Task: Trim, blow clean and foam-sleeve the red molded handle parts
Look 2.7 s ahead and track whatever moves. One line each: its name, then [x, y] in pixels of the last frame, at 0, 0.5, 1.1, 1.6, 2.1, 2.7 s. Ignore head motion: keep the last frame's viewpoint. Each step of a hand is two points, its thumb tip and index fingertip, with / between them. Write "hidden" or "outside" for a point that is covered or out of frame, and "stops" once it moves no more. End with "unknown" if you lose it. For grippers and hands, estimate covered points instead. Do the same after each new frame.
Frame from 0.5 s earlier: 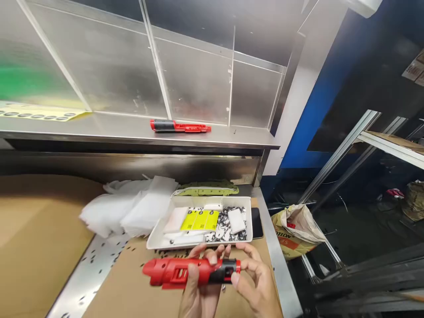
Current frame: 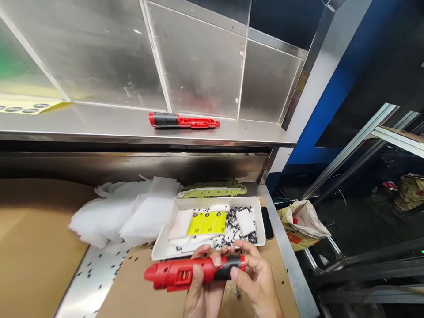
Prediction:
red and black molded handle part: [195, 270] [189, 232] [183, 238] [184, 232] [187, 228] [178, 235]
left hand: [201, 266]/[206, 251] [191, 224]/[200, 222] [196, 229]/[200, 223] [175, 221]/[183, 215] [205, 224]/[197, 212] [169, 227]/[186, 214]
right hand: [233, 270]/[226, 270] [215, 235]/[212, 241] [211, 227]/[209, 231] [214, 240]/[216, 249] [247, 244]/[240, 244] [235, 293]/[232, 282]

